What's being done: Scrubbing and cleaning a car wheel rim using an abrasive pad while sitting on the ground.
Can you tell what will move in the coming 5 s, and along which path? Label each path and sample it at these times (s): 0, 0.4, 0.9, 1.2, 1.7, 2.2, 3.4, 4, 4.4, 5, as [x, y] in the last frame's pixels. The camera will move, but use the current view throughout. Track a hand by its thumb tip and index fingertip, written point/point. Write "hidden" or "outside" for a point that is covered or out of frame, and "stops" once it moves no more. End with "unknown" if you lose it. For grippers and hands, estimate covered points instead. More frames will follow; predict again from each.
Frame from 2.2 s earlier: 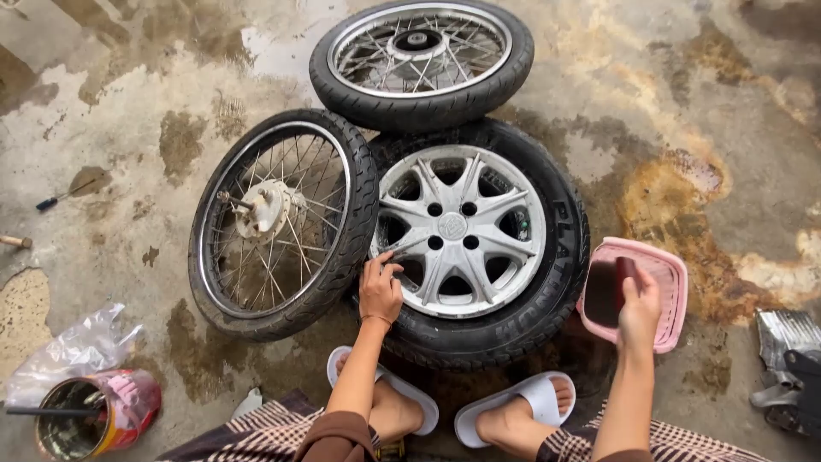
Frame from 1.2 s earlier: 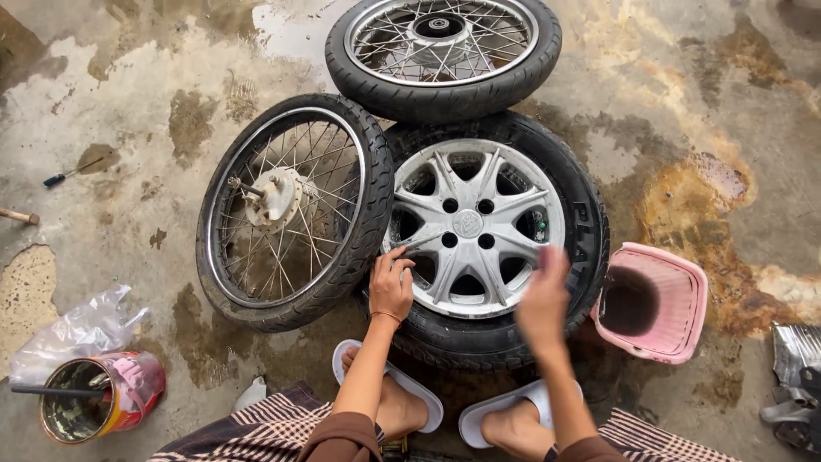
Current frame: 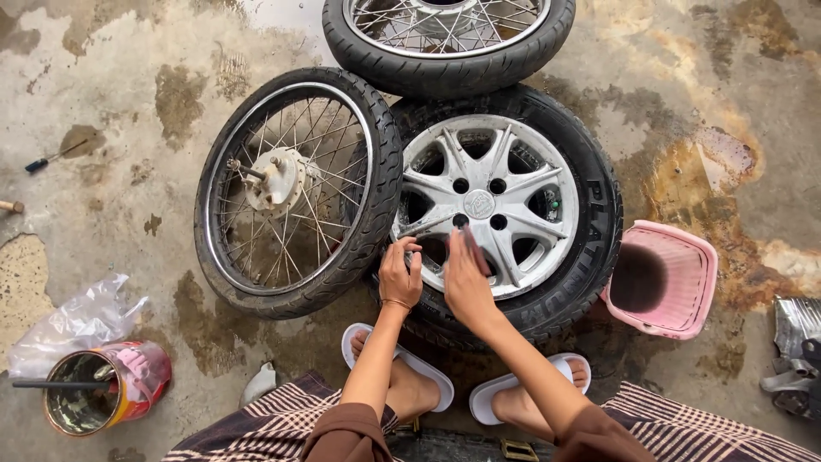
maroon abrasive pad: [473, 250] [501, 196] [457, 241] [462, 243] [466, 229] [484, 224] [440, 223] [482, 209] [625, 215] [634, 222]
left hand: [416, 252]/[417, 243] [418, 253]/[416, 245] [409, 252]/[408, 242] [400, 251]/[405, 241] [402, 254]/[405, 242] [401, 252]/[404, 242] [404, 253]/[408, 248] [408, 251]/[412, 245] [460, 236]/[459, 222] [482, 271]/[510, 250]
right hand: [449, 265]/[454, 231] [483, 215]/[493, 181] [441, 260]/[439, 221] [450, 261]/[445, 229] [455, 246]/[465, 214] [468, 240]/[483, 203] [435, 238]/[427, 198] [473, 221]/[478, 182] [614, 243]/[586, 197] [640, 282]/[671, 251]

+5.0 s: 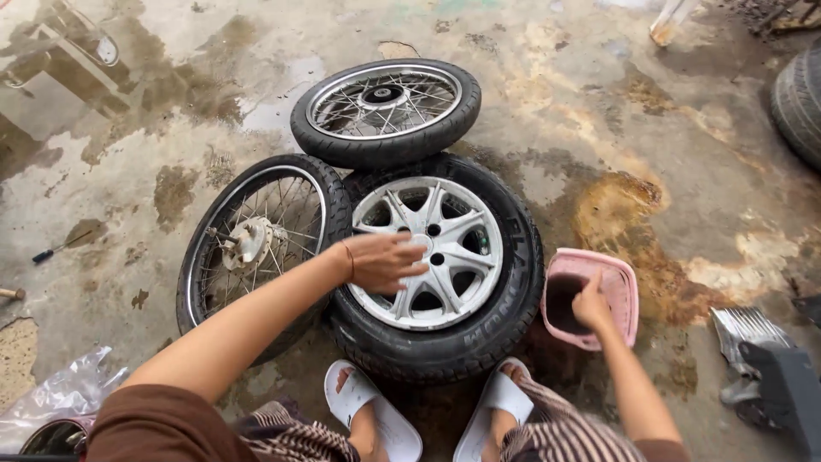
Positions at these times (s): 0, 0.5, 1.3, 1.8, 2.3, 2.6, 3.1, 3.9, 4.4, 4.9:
maroon abrasive pad: [526, 236] [536, 241] [473, 227] [445, 224] [466, 207] [471, 209] [567, 225] [487, 213] [450, 226] [473, 215]
left hand: [408, 286]/[428, 266] [408, 270]/[401, 240] [410, 279]/[397, 251] [410, 289]/[396, 255] [412, 291]/[396, 255] [415, 291]/[395, 253] [414, 290]/[396, 254] [414, 296]/[396, 256] stops
right hand: [575, 302]/[595, 271] [529, 261]/[550, 225] [422, 243]/[466, 214] [444, 244]/[440, 210] [462, 220]/[452, 194] [463, 220]/[453, 195] [570, 228]/[594, 213] [484, 224]/[503, 191] [442, 239]/[428, 217] [448, 235]/[438, 213]

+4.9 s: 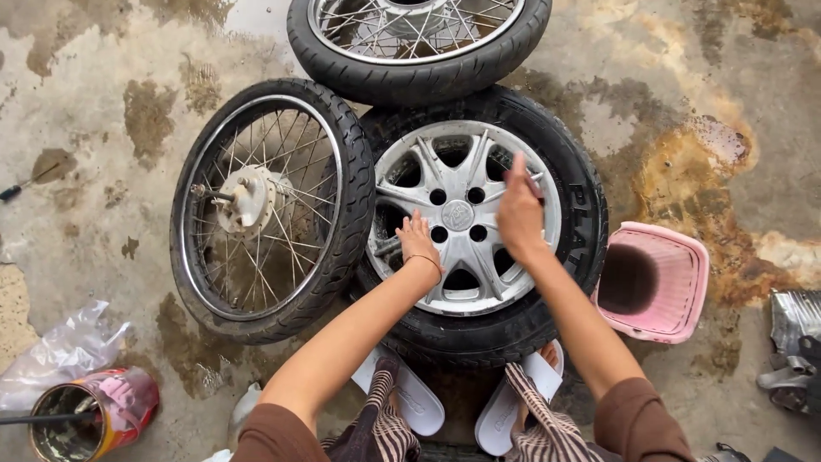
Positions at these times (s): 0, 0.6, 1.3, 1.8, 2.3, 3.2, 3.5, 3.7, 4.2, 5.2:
maroon abrasive pad: [529, 185] [502, 198] [627, 220] [628, 284] [654, 235] [509, 191] [516, 188] [544, 169] [524, 178] [528, 181]
left hand: [445, 271]/[423, 220] [444, 269]/[424, 220] [442, 270]/[422, 223] [431, 240]/[421, 223] [438, 236]/[426, 221] stops
right hand: [493, 207]/[484, 179] [462, 213]/[481, 177] [601, 244]/[640, 208] [607, 280]/[644, 272] [628, 237]/[666, 224] [498, 212]/[487, 183] [496, 204]/[492, 169] [531, 185]/[534, 147] [507, 193]/[509, 154] [509, 194]/[513, 154]

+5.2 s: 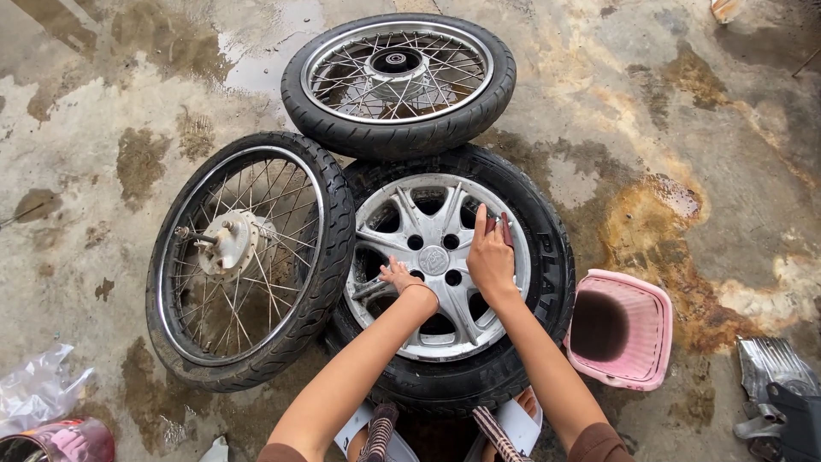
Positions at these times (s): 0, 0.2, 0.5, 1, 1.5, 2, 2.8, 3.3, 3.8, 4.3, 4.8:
maroon abrasive pad: [499, 228] [501, 229] [502, 228] [645, 300] [622, 318] [561, 271] [464, 274] [477, 270] [498, 251] [528, 220] [533, 216]
left hand: [417, 280]/[409, 267] [417, 278]/[409, 265] [416, 280]/[405, 264] [424, 304]/[409, 274] [423, 299]/[406, 272] [414, 278]/[406, 264] [419, 280]/[410, 267] [419, 282]/[408, 266] [416, 283]/[404, 264] [413, 284]/[404, 266] [410, 285]/[404, 266]
right hand: [482, 241]/[484, 204] [482, 240]/[484, 203] [485, 244]/[486, 206] [644, 304]/[675, 295] [629, 323]/[668, 317] [528, 279]/[570, 256] [446, 297]/[463, 251] [447, 294]/[469, 252] [462, 269]/[495, 229] [517, 237]/[541, 194] [525, 231]/[539, 179]

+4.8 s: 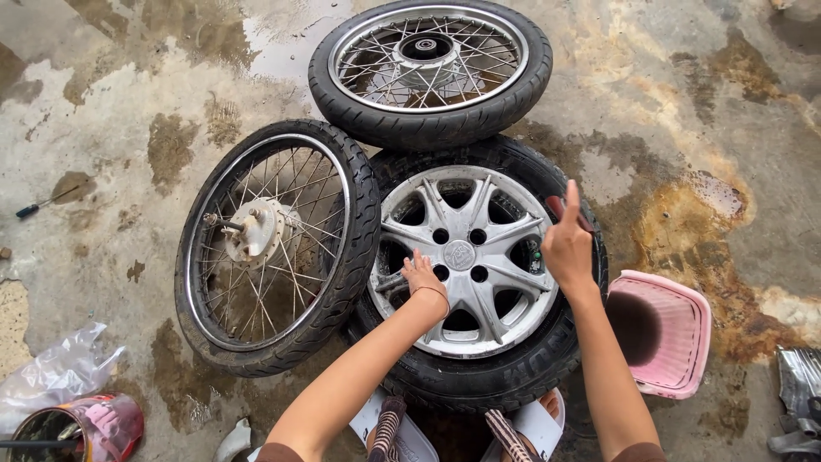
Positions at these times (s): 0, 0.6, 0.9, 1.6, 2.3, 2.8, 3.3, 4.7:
maroon abrasive pad: [566, 212] [549, 211] [547, 211] [553, 206] [541, 213] [540, 215] [542, 216] hidden
left hand: [431, 278]/[426, 258] [428, 278]/[425, 258] [429, 277]/[424, 258] [437, 280]/[427, 259] [430, 277]/[425, 258] [444, 310]/[423, 258] [444, 309]/[423, 258] [449, 236]/[435, 224]
right hand: [556, 227]/[574, 173] [537, 229]/[519, 204] [533, 228]/[512, 204] [557, 248]/[525, 204] [528, 225]/[504, 196] [523, 235]/[507, 197] [519, 235]/[512, 196] [647, 322]/[690, 340]

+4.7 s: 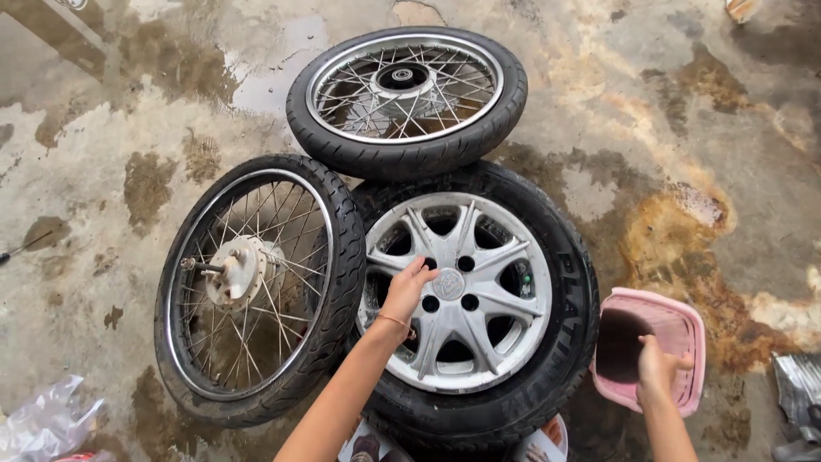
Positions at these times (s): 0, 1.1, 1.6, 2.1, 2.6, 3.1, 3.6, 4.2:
maroon abrasive pad: hidden [494, 272] [484, 240] [479, 284] [671, 342] [677, 303] [508, 217] [481, 214]
left hand: [437, 271]/[422, 257] [441, 320]/[421, 276] [432, 313]/[420, 284] [428, 311]/[419, 283] [426, 305]/[420, 282] [427, 309]/[424, 292] [432, 306]/[424, 291] [432, 304]/[422, 288]
right hand: [643, 341]/[688, 357] [468, 295]/[470, 264] [447, 270]/[468, 220] [448, 324]/[459, 261] [656, 341]/[707, 338] [667, 300]/[714, 302] [499, 235]/[533, 195] [483, 232]/[484, 206]

